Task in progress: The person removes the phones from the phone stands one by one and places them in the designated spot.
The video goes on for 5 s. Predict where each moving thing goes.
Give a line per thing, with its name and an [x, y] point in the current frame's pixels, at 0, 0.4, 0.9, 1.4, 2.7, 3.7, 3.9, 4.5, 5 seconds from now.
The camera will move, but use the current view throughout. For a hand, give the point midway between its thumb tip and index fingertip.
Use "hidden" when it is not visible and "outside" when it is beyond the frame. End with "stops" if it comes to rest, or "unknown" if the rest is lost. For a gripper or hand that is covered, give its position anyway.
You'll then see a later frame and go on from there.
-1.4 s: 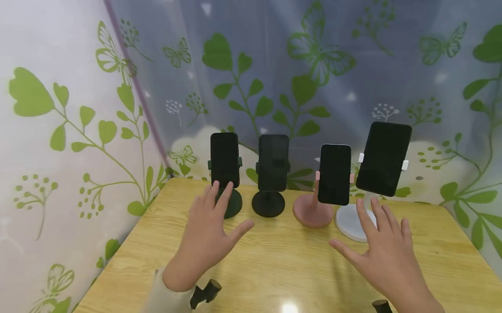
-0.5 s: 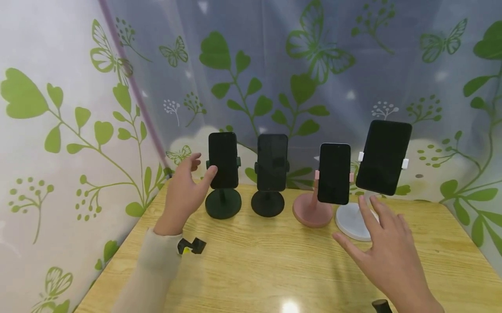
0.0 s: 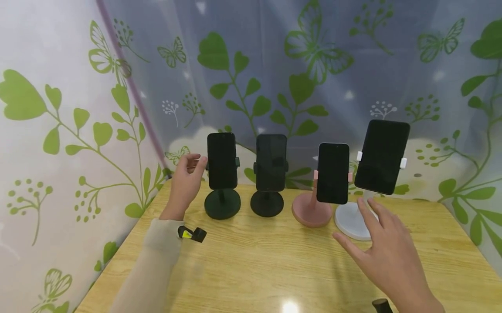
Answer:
dark green phone stand: [222, 197] [222, 197] [223, 196] [220, 206] [280, 277] [301, 277] [299, 277] [293, 272] [295, 272]
black smartphone: [222, 161] [222, 161] [222, 161] [221, 167] [297, 221] [323, 237] stops
left hand: [206, 157] [212, 164] [214, 165] [213, 169] [280, 213] [302, 232] [302, 234] [296, 237] [297, 235]
right hand: [342, 214] [339, 215] [326, 219] [332, 221] [342, 204] [343, 201] [341, 204] [339, 209] [355, 198]

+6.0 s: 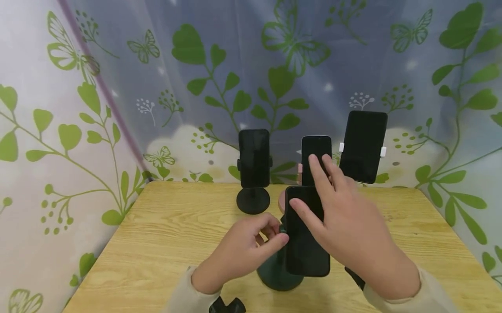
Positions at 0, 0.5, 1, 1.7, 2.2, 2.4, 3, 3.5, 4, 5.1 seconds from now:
dark green phone stand: [278, 268] [279, 267] [279, 268] [277, 274] [274, 280] [273, 280] [272, 281] stops
black smartphone: [304, 233] [306, 235] [308, 236] [307, 244] [306, 251] [306, 251] [307, 254] [307, 256] [307, 256] [308, 261]
left hand: [283, 231] [284, 232] [285, 232] [286, 240] [275, 251] stops
right hand: [299, 178] [285, 198] [287, 202] [288, 204] [285, 213] [285, 215] [285, 216] [283, 217] [285, 219] [289, 221]

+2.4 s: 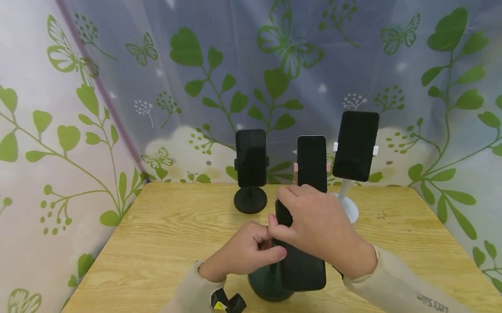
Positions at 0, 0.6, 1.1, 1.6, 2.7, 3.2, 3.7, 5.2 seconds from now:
dark green phone stand: [270, 276] [269, 276] [268, 277] [268, 279] [269, 280] [268, 280] [269, 278] [271, 263]
black smartphone: [301, 247] [302, 249] [302, 251] [303, 251] [303, 256] [300, 255] [301, 256] [356, 249]
left hand: [272, 248] [269, 248] [272, 250] [275, 251] [273, 248] [273, 247] [273, 246] [280, 233]
right hand: [281, 211] [281, 213] [279, 213] [281, 215] [284, 217] [277, 212] [277, 212] [348, 217]

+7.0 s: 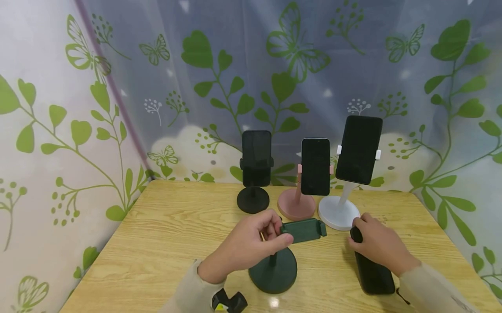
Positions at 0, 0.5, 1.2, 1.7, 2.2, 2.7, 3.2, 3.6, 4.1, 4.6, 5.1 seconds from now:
dark green phone stand: [273, 260] [271, 259] [273, 258] [275, 250] [254, 241] [217, 207] [210, 191] [206, 195] [205, 190] [215, 189] [215, 189]
black smartphone: [371, 262] [369, 262] [369, 262] [378, 249] stops
left hand: [284, 232] [284, 232] [284, 231] [278, 220] [246, 198] [204, 164] [193, 156] [191, 159] [192, 160] [182, 159] [236, 172]
right hand: [346, 232] [342, 233] [341, 235] [338, 230] [314, 212] [299, 209] [291, 210] [289, 210] [289, 213] [293, 211] [296, 211]

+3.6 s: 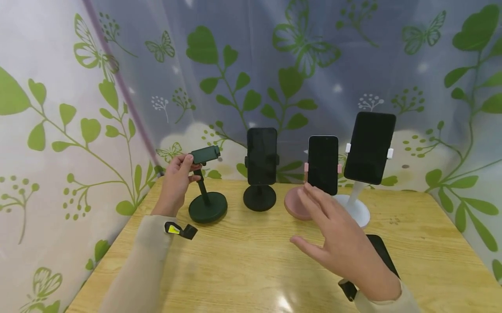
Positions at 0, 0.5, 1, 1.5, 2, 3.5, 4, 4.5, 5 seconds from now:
black phone stand: [260, 192] [260, 192] [260, 192] [260, 192] [260, 192] [285, 237] [304, 249] [309, 256] [307, 260]
dark gray-screened smartphone: [262, 156] [262, 156] [262, 156] [262, 156] [262, 156] [288, 192] [313, 203] [318, 209] [320, 216]
left hand: [197, 156] [198, 158] [187, 157] [240, 171] [251, 159] [275, 194] [297, 203] [303, 208] [303, 215]
right hand: [293, 211] [292, 214] [297, 212] [300, 212] [301, 213] [330, 188] [341, 185] stops

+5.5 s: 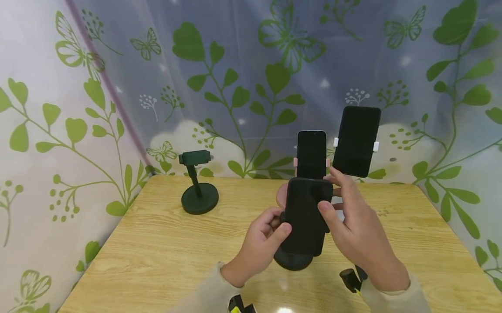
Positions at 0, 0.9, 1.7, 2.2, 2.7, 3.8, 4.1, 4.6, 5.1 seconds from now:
left hand: [290, 217] [285, 218] [286, 219] [286, 223] [288, 224] [284, 224] stops
right hand: [319, 181] [297, 186] [287, 190] [286, 190] [287, 190] [289, 192] stops

